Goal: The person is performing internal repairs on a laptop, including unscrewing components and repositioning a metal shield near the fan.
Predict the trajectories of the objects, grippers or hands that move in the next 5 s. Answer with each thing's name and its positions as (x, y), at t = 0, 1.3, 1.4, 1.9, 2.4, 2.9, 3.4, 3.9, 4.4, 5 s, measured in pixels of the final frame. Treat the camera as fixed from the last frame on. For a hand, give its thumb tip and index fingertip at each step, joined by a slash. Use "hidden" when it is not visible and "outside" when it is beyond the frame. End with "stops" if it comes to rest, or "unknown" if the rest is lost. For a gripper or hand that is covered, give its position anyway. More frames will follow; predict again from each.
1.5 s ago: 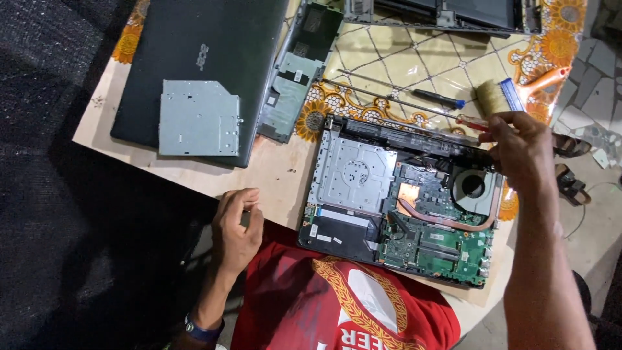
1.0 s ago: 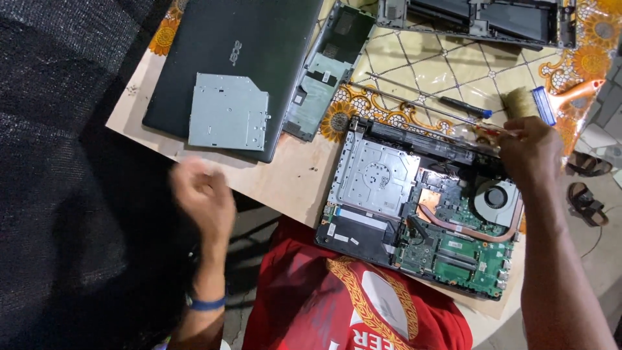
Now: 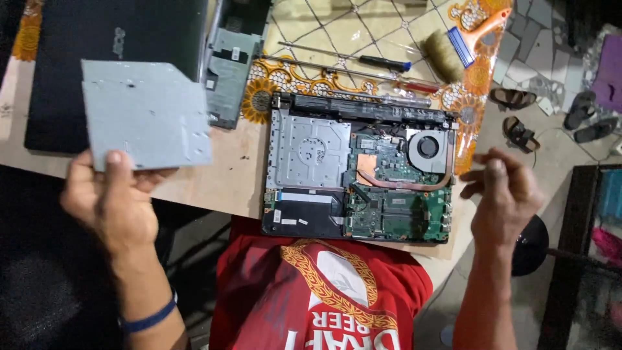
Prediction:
silver metal optical drive: (148, 115) (296, 149) (298, 148) (312, 153) (326, 155) (328, 155) (329, 154) (340, 153) (364, 157) (370, 156)
left hand: (118, 153)/(110, 145) (256, 167)/(247, 145) (261, 164)/(250, 146) (280, 166)/(260, 164) (300, 165)/(271, 143) (307, 201)/(335, 137) (313, 195)/(332, 155) (318, 193)/(328, 158) (320, 195)/(328, 154) (323, 196)/(332, 160)
right hand: (498, 162)/(487, 156) (363, 196)/(365, 188) (360, 193)/(364, 186) (354, 192)/(358, 184) (352, 194)/(358, 182) (352, 198)/(358, 181) (360, 198)/(361, 185) (360, 195)/(359, 186) (372, 194)/(377, 187) (379, 194)/(381, 184)

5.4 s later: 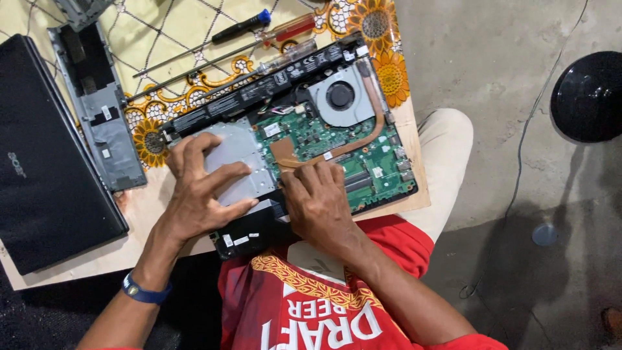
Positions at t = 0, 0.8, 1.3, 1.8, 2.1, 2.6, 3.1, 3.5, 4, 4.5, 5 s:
silver metal optical drive: (231, 165) (198, 167) stops
open laptop base with exposed motherboard: (289, 146) (289, 154) (287, 157) (264, 159) (256, 162) stops
black ribbon cable connector: hidden (222, 211) (222, 211) (222, 211) (222, 211) (222, 211) (222, 211) (212, 238) (216, 230) (213, 230) (211, 237)
left hand: (257, 200)/(246, 170) (210, 196)/(180, 182) (193, 197)/(173, 173) (171, 200)/(154, 182) (176, 209)/(157, 191) (191, 213)/(170, 197) (279, 211)/(253, 187) (258, 210)/(256, 208) (250, 222)/(247, 210) (248, 223)/(237, 207) (252, 215)/(230, 199)
right hand: (286, 187)/(284, 177) (408, 134)/(403, 123) (389, 144)/(393, 127) (376, 152)/(376, 131) (383, 178)/(381, 159) (383, 199)/(383, 178) (382, 198)/(385, 177) (384, 198)/(386, 177) (383, 197)/(384, 176) (383, 198)/(385, 177) (376, 203)/(389, 183)

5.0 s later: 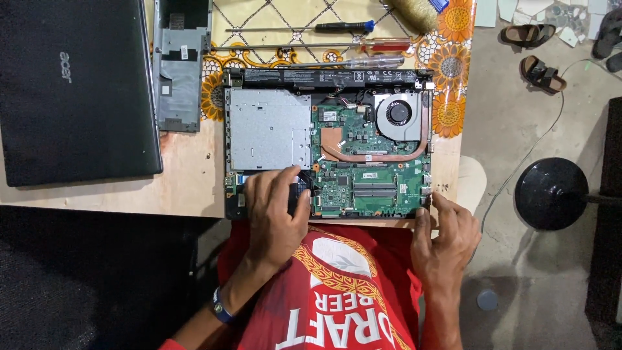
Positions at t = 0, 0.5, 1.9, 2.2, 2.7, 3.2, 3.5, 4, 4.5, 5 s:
black Acer laptop lid: (70, 71) (70, 71) (70, 71) (70, 71) (70, 71) (70, 71) (65, 68) (58, 69) (47, 65) (56, 69)
black ribbon cable connector: (294, 192) (315, 189) (302, 208) (297, 203) (315, 178) stops
left hand: (308, 190)/(297, 168) (312, 188)/(316, 179) (311, 216)/(308, 201) (301, 215)/(299, 197) (261, 208)/(263, 197) (173, 160)/(121, 125) (158, 159)/(122, 126) (146, 162)/(113, 126) (133, 161)/(105, 127) (164, 166)/(119, 129)
right hand: (421, 211)/(434, 198) (374, 214)/(375, 198) (320, 216)/(311, 203) (315, 214)/(313, 200) (329, 196)/(338, 189) (325, 194)/(332, 186) stops

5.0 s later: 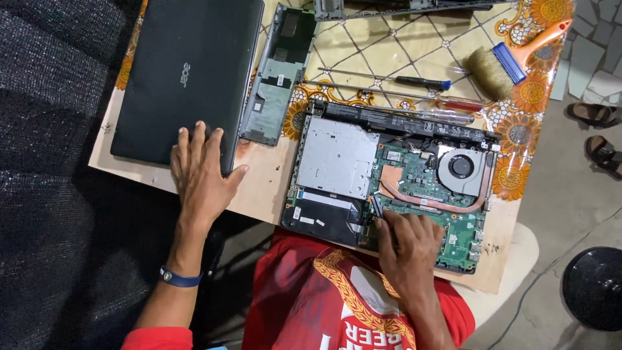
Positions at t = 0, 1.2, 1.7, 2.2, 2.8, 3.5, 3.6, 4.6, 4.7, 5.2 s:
black ribbon cable connector: (376, 206) (376, 206) (375, 209) (357, 207) (357, 212) (357, 210) (359, 210) (362, 217) (366, 213) (372, 214)
left hand: (243, 169)/(219, 132) (351, 203)/(357, 192) (331, 198)/(342, 193) (273, 192)/(275, 180) (298, 205)/(293, 186) (296, 209)/(286, 183) (295, 207)/(286, 181) (367, 225)/(361, 219) (368, 221)/(366, 215) (361, 215)/(362, 216)
right hand: (378, 226)/(384, 218) (396, 223)/(399, 231) (375, 220)/(375, 217) (361, 222)/(359, 219) (360, 226)/(368, 230) (358, 225)/(365, 221) (358, 225)/(366, 218) (472, 242)/(472, 229) (476, 246)/(475, 233) (464, 246)/(467, 234)

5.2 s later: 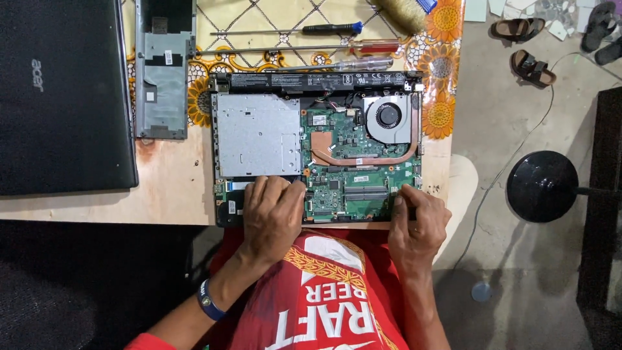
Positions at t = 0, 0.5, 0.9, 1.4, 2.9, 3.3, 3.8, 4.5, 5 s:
black ribbon cable connector: (304, 192) (303, 197) (301, 197) (297, 197) (280, 192) (285, 184) (295, 197) (304, 201) (309, 204)
left hand: (299, 192)/(300, 192) (298, 200)/(305, 194) (297, 201)/(302, 194) (299, 201)/(299, 190) (274, 194)/(280, 179) (278, 191)/(278, 178) (299, 196)/(308, 190) (306, 201)/(312, 193) (311, 210)/(314, 198)
right hand: (403, 199)/(403, 186) (401, 199)/(401, 187) (401, 199)/(401, 187) (400, 199)/(401, 188) (396, 199)/(396, 187) (395, 198)/(396, 186) (394, 201)/(396, 188) (377, 216)/(382, 203) (338, 235)/(338, 219)

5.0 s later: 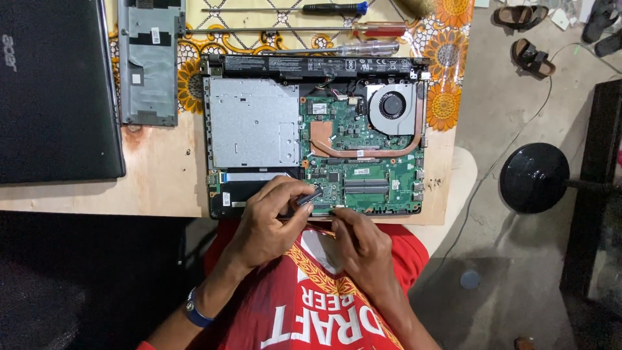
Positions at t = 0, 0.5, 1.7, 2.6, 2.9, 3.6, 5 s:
black ribbon cable connector: (308, 197) (309, 195) (322, 181) (308, 179) (319, 174) (321, 171) hidden
left hand: (310, 205)/(313, 192) (305, 201)/(312, 191) (317, 185)/(321, 180) (311, 187)/(307, 170) (319, 184)/(322, 164) (320, 177)/(330, 165) (324, 171)/(321, 168)
right hand: (337, 230)/(337, 213) (384, 217)/(384, 210) (408, 199)/(414, 188) (406, 198)/(411, 187) (407, 198)/(412, 186) (407, 203)/(409, 188) (408, 205)/(412, 191)

